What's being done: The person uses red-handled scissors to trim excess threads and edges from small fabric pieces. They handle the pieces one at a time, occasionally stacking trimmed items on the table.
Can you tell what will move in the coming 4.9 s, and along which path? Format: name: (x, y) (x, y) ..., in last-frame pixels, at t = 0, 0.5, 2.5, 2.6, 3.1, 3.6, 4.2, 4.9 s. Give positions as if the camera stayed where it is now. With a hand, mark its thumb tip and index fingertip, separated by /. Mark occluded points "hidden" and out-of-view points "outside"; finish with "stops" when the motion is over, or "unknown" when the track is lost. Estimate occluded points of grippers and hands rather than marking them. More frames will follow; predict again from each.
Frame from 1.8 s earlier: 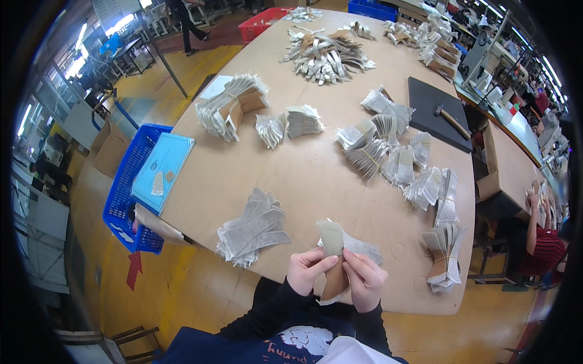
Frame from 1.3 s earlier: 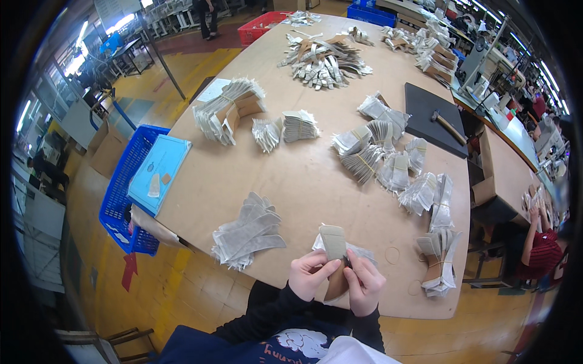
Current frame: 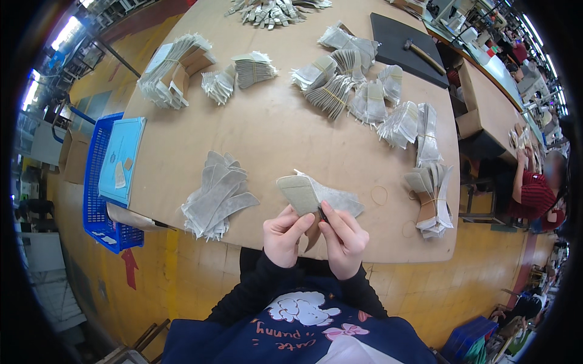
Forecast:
red-handled thread snips: (322, 215) (390, 220) (377, 248) (378, 233) (355, 230) (327, 233) (333, 236) (396, 223)
grey and tan fabric piece: (304, 204) (212, 192) (218, 204) (218, 204) (218, 204) (218, 204) (218, 204) hidden
grey and tan fabric piece: (337, 198) (337, 198) (335, 244) (321, 227) (310, 232) (306, 252) (307, 253) (226, 189)
left hand: (307, 218)/(313, 216) (204, 200)/(197, 188) (322, 237)/(332, 228) (315, 230)/(324, 217) (311, 227)/(322, 213) (312, 241)/(323, 242) (314, 248)/(323, 244) (231, 212)/(229, 190)
right hand: (320, 222)/(323, 202) (390, 210)/(397, 191) (354, 241)/(356, 238) (357, 234)/(354, 227) (343, 233)/(346, 209) (328, 244)/(320, 229) (328, 249)/(315, 233) (380, 224)/(396, 203)

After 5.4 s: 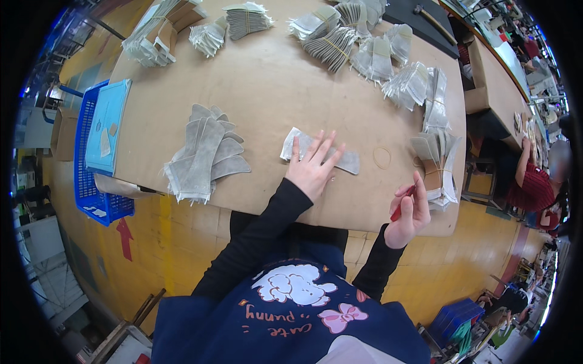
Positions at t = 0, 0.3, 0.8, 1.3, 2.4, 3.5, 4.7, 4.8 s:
red-handled thread snips: (402, 203) (402, 208) (364, 196) (364, 178) stops
grey and tan fabric piece: (319, 152) (326, 152) (298, 180) (213, 145) hidden hidden hidden hidden
stack of grey fabric pieces: (206, 155) (206, 155) (206, 155) (206, 155) (229, 168) (284, 172) (336, 172) (351, 175)
yellow rubber band: (382, 157) (382, 157) (382, 157) (384, 155) (340, 190) (356, 197) (321, 177) (336, 172)
left hand: (330, 174)/(343, 145) (325, 163)/(323, 142) (306, 169)/(327, 163) (216, 151)/(194, 127) (229, 189)/(204, 147) (286, 201)/(295, 163) (299, 171)/(313, 159) (308, 166)/(325, 158)
right hand: (403, 197)/(415, 174) (404, 198)/(415, 178) (351, 195)/(359, 170) (380, 166)/(383, 157) (339, 196)/(345, 192) (328, 221)/(359, 159) (329, 192)/(354, 154) (323, 202)/(350, 158)

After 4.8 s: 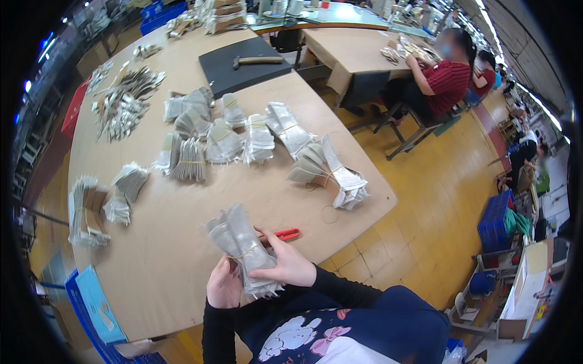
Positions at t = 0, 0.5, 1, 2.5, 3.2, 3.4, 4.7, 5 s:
stack of grey fabric pieces: (243, 251) (312, 191) (350, 80) (357, 54) stops
bundle of grey and tan fabric pieces: (330, 174) (330, 174) (330, 174) (260, 231) (194, 259) (201, 252) (215, 264) (215, 264)
yellow rubber band: (246, 251) (312, 186) hidden hidden hidden hidden hidden hidden
yellow rubber band: (332, 175) hidden hidden (271, 238) (242, 290) (255, 290) (301, 197) (301, 197)
left hand: (225, 261)/(238, 245) (268, 243)/(272, 224) (253, 241)/(257, 238) (255, 251)/(260, 230) (186, 260)/(196, 243) (189, 253)/(202, 235) (224, 262)/(230, 248) (229, 264)/(232, 250)
right hand: (254, 276)/(254, 231) (313, 207)/(315, 180) (355, 74)/(356, 74) (289, 248)/(286, 223) (276, 299)/(272, 295) (285, 297)/(279, 295) (254, 256)/(249, 247) (252, 262)/(246, 255)

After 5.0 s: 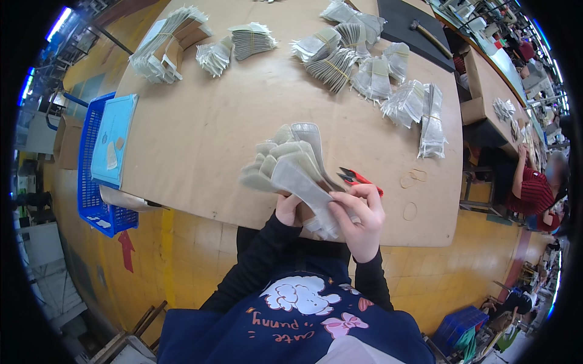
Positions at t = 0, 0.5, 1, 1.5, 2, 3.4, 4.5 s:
bundle of grey and tan fabric pieces: (293, 178) (297, 185) (284, 199) (290, 199) (284, 200) (317, 157) (312, 145)
left hand: (303, 186)/(310, 174) (299, 200)/(311, 179) (265, 202)/(294, 176) (270, 204)/(299, 161) (264, 212)/(298, 157) (307, 156)/(310, 151) (310, 224)/(317, 213)
right hand: (337, 204)/(340, 195) (327, 208)/(321, 190) (345, 204)/(342, 182) (321, 210)/(340, 177) (298, 236)/(313, 181) (349, 215)/(346, 203) (333, 220)/(334, 215)

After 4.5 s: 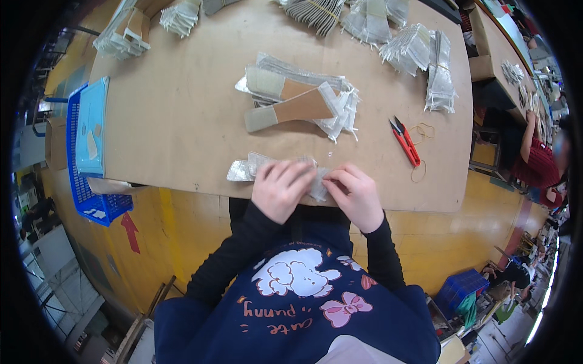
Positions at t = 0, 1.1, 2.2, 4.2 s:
left hand: (303, 187)/(310, 175) (313, 186)/(317, 165) (312, 185)/(317, 165) (287, 174)/(288, 159)
right hand: (329, 182)/(330, 176) (327, 180)/(330, 175) (329, 184)/(331, 178) (310, 176)/(312, 172)

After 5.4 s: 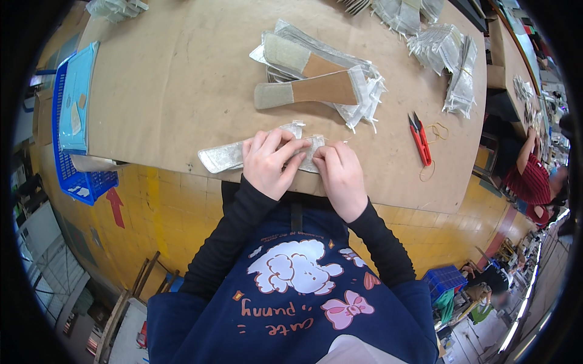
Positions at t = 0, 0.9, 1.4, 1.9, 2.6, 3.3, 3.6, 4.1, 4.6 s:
red-handled thread snips: (420, 139) (420, 139) (420, 139) (420, 139) (420, 139) (417, 137) (374, 166) (384, 166) (407, 153)
grey fabric piece with frayed end: (308, 155) (307, 156) (308, 155) (309, 155) (310, 158) (315, 158) (317, 159) (323, 160) (323, 160)
silvery grey fabric piece: (235, 155) (235, 155) (235, 155) (235, 155) (235, 155) (235, 155) (235, 155) (235, 155) (273, 148)
left hand: (300, 156)/(304, 145) (301, 155)/(305, 145) (300, 155)/(305, 145) (301, 157)/(305, 146) (302, 156)/(305, 146) (304, 174)/(302, 169) (299, 168)/(299, 158) (290, 176)/(289, 174) (265, 162)/(265, 117)
right hand: (317, 160)/(322, 157) (317, 159)/(322, 155) (317, 158)/(321, 156) (317, 164)/(321, 161) (318, 149)/(324, 145) (411, 144)/(424, 131) (372, 170)/(377, 152) (373, 171)/(386, 152) (407, 158)/(413, 144)

